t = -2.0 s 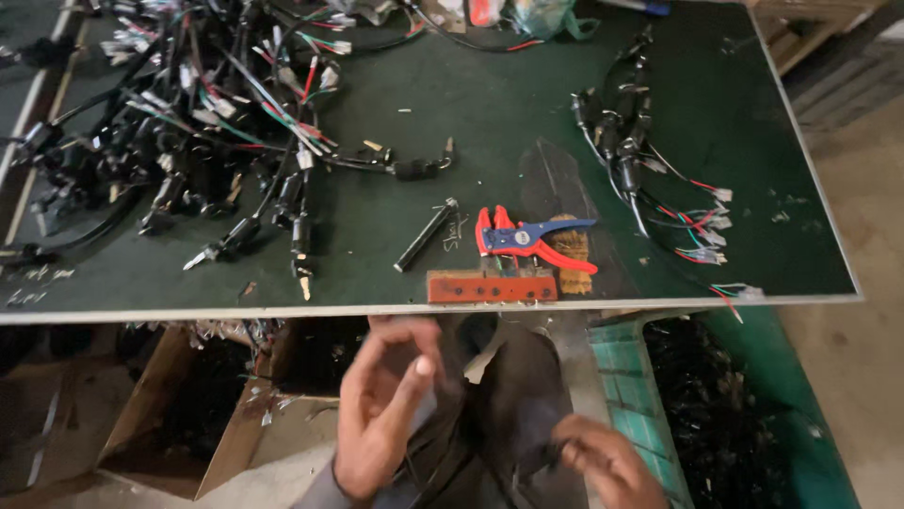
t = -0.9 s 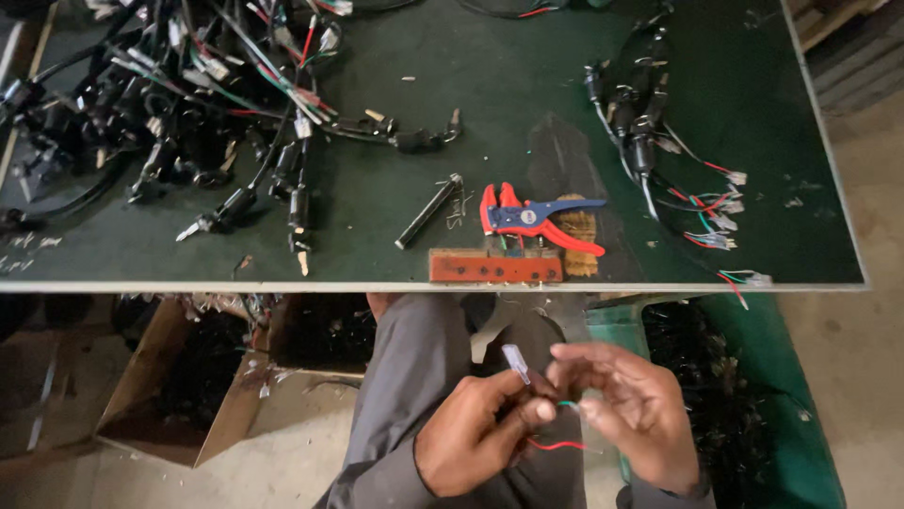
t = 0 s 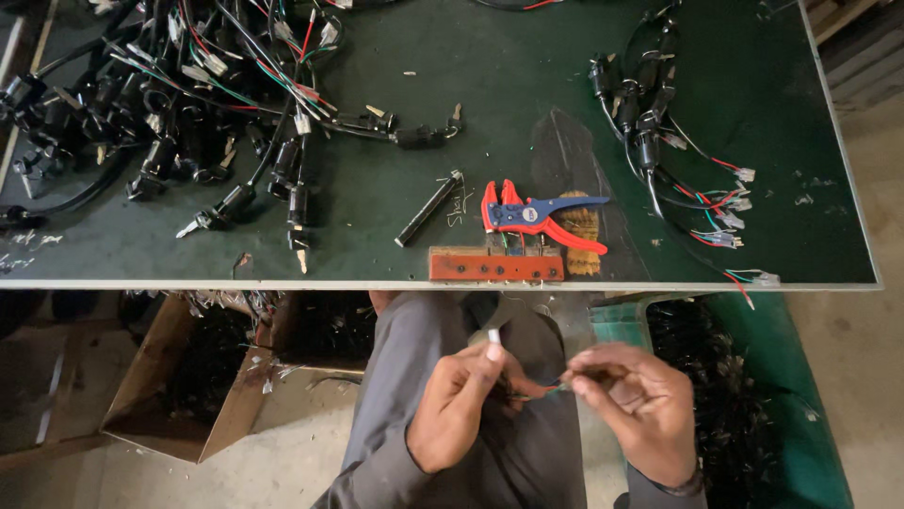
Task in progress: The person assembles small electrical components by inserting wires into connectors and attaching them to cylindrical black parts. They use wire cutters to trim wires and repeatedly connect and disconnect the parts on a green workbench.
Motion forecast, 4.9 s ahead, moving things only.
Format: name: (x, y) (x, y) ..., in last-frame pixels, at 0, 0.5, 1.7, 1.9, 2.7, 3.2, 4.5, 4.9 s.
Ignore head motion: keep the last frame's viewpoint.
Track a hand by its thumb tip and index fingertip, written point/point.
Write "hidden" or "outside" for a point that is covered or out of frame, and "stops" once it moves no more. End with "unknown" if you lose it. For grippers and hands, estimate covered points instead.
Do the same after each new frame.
black ignition switch with wires: (520, 385) (522, 376) (544, 394) (541, 394) (550, 382) (543, 382) (532, 389) (524, 380)
left hand: (492, 348)/(537, 389) (520, 385)/(519, 389) (525, 384)/(528, 374) (538, 396)/(534, 386) (550, 390)/(546, 381) (540, 375)/(541, 371) (543, 389)/(536, 397) (533, 402)/(536, 384)
right hand: (581, 382)/(583, 350) (582, 370)/(582, 355) (548, 401)/(545, 385) (541, 400)/(541, 383) (555, 381)/(548, 366) (552, 380)/(543, 363) (594, 374)/(597, 362) (600, 370)/(601, 364)

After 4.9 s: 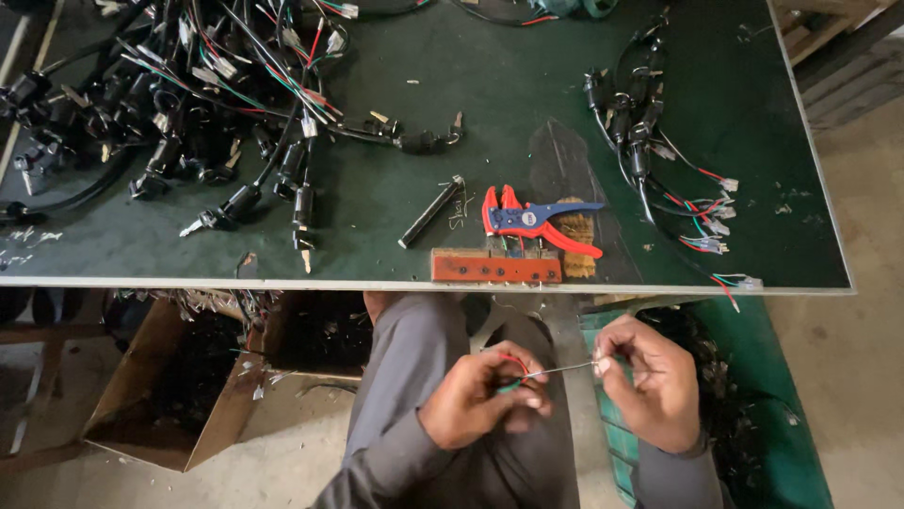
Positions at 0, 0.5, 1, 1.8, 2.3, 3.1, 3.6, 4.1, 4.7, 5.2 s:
red and blue wire stripper: (531, 221) (538, 217) (603, 265) (577, 266) (572, 251) (576, 252) (578, 255) (578, 248) (561, 231) (567, 232)
black ignition switch with wires: (528, 376) (476, 323) (512, 283) (520, 280) (523, 263) (521, 264) (530, 269) (532, 264) (513, 242) (516, 245)
left hand: (538, 396)/(540, 379) (497, 323)/(502, 343) (528, 282)/(535, 275) (540, 279)/(529, 274) (536, 265)/(513, 279) (535, 263)/(515, 276) (531, 271)/(528, 262) (538, 266)/(529, 266) (529, 236)/(510, 247) (528, 244)/(516, 244)
right hand: (600, 366)/(600, 360) (567, 242)/(551, 198) (590, 295)/(567, 281) (594, 283)/(558, 263) (594, 268)/(559, 244) (603, 268)/(559, 245) (602, 271)/(560, 248) (606, 264)/(564, 247) (588, 234)/(546, 219) (592, 245)/(551, 227)

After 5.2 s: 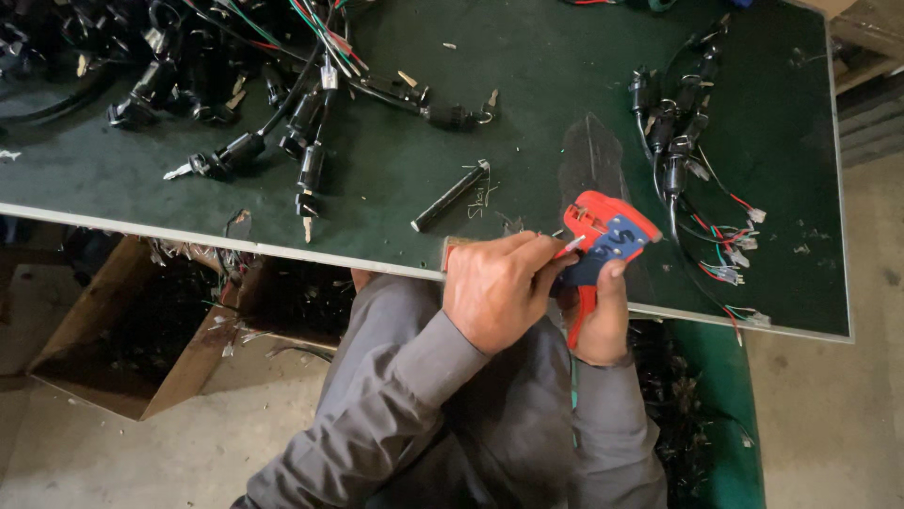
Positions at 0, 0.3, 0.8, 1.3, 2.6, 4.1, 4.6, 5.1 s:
red and blue wire stripper: (602, 250) (645, 224) (598, 294) (594, 301) (583, 291) (642, 245) (575, 214) (575, 214)
black ignition switch with wires: (555, 260) (541, 248) (507, 246) (526, 268) (482, 267) (439, 254) (354, 322) (274, 366)
left hand: (570, 262)/(555, 259) (564, 252)/(547, 250) (536, 242)/(531, 249) (549, 266)/(545, 279) (512, 271)/(514, 263) (467, 252)/(467, 254) (332, 300)/(341, 296) (261, 331)/(267, 333)
right hand: (626, 269)/(580, 238) (675, 227)/(597, 231) (615, 311)/(560, 289) (622, 325)/(549, 318) (594, 321)/(551, 317) (628, 261)/(657, 259) (545, 488)/(562, 480) (504, 416)/(508, 407)

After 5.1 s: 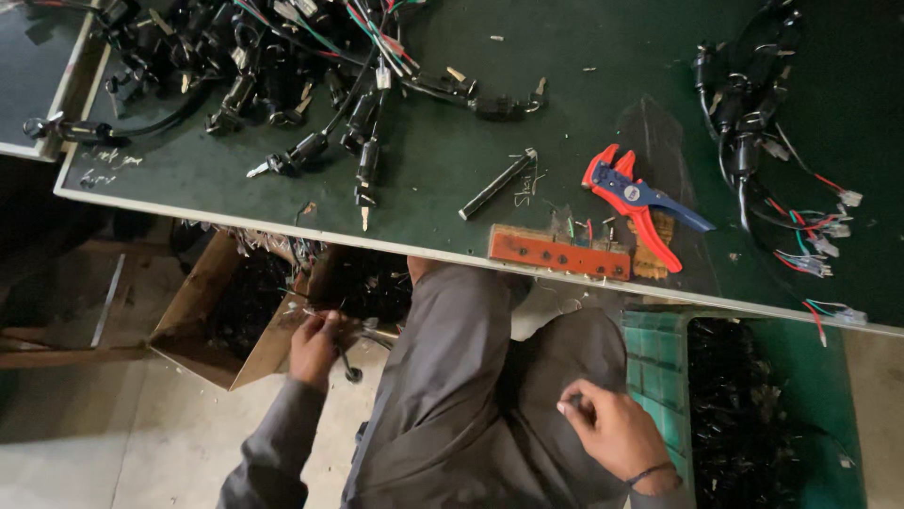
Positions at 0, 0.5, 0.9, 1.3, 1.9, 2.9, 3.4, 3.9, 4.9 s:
black ignition switch with wires: (346, 346) (231, 252) hidden hidden hidden hidden hidden hidden hidden
black ignition switch with wires: (307, 148) (307, 148) (307, 148) (333, 162) (669, 407) (569, 381) (568, 359) (557, 344) (538, 290)
left hand: (335, 314)/(340, 316) (226, 245)/(244, 240) (342, 320)/(356, 308) (339, 195)/(341, 184) (516, 464)/(551, 419) (581, 379)/(599, 357) (587, 368)/(591, 349) (585, 356)/(583, 354) (568, 293)/(569, 294)
right hand: (562, 408)/(567, 399) (562, 412)/(568, 408) (558, 414)/(564, 411) (540, 406)/(544, 396) (723, 392)/(671, 358) (605, 394)/(606, 384) (608, 386)/(604, 370) (590, 367)/(584, 358) (585, 296)/(590, 301)

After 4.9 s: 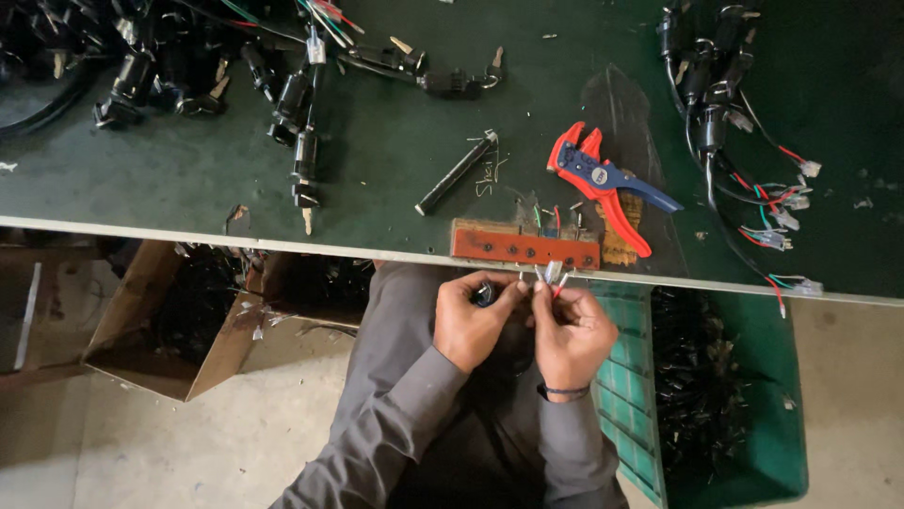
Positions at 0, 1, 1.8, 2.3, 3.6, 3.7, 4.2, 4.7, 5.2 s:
black ignition switch with wires: (486, 297) (496, 295) (493, 292) (497, 294) (497, 296) (497, 293) (493, 295) (509, 349) (528, 387)
left hand: (521, 283)/(523, 283) (530, 281)/(534, 293) (524, 281)/(526, 291) (532, 282)/(530, 297) (533, 279)/(534, 294) (533, 280)/(533, 293) (529, 280)/(527, 289) (532, 379)/(534, 330) (532, 415)/(559, 376)
right hand: (539, 284)/(544, 289) (560, 282)/(564, 282) (548, 278)/(555, 271) (568, 292)/(570, 289) (569, 285)/(568, 288) (571, 286)/(570, 287) (555, 295)/(544, 309) (538, 282)/(530, 282) (557, 390)/(553, 389)

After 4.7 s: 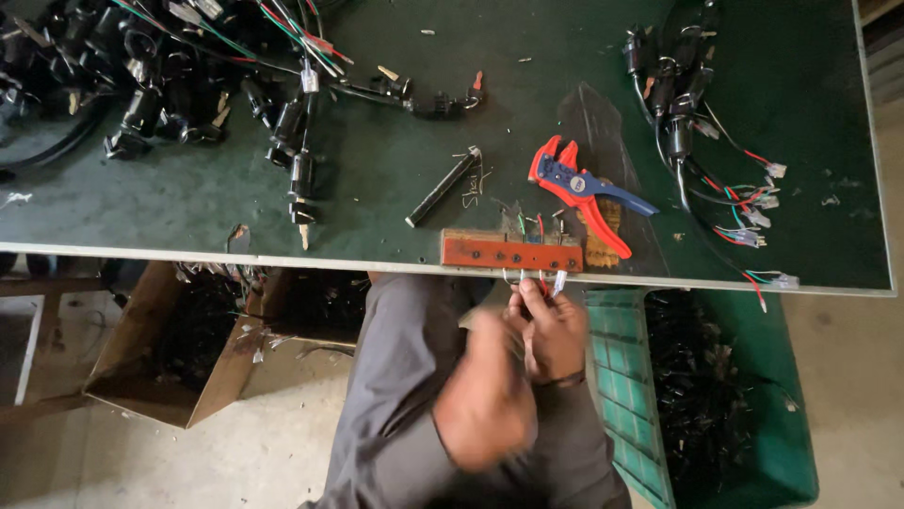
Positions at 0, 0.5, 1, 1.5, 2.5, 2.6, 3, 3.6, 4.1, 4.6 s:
black ignition switch with wires: (501, 346) (523, 383) (519, 383) (515, 383) (527, 399) (528, 396) (521, 400) (518, 410) (559, 497) (721, 93)
small black-headed key: hidden (547, 377) (551, 387) (690, 379) hidden hidden hidden (549, 402) hidden hidden
left hand: (523, 370)/(521, 323) (525, 406)/(548, 366) (524, 408)/(536, 376) (519, 396)/(536, 361) (538, 426)/(555, 382) (535, 428)/(553, 383) (532, 429)/(548, 385) (528, 424)/(538, 387) (557, 506)/(547, 437) (386, 220)/(388, 208)
right hand: (527, 285)/(519, 285) (551, 386)/(547, 387) (547, 404)/(556, 383) (683, 381)/(676, 379) (529, 283)/(517, 279) (529, 277)/(525, 275) (527, 278)/(527, 276) (557, 416)/(564, 402) (593, 369)/(578, 355) (724, 249)/(724, 220)

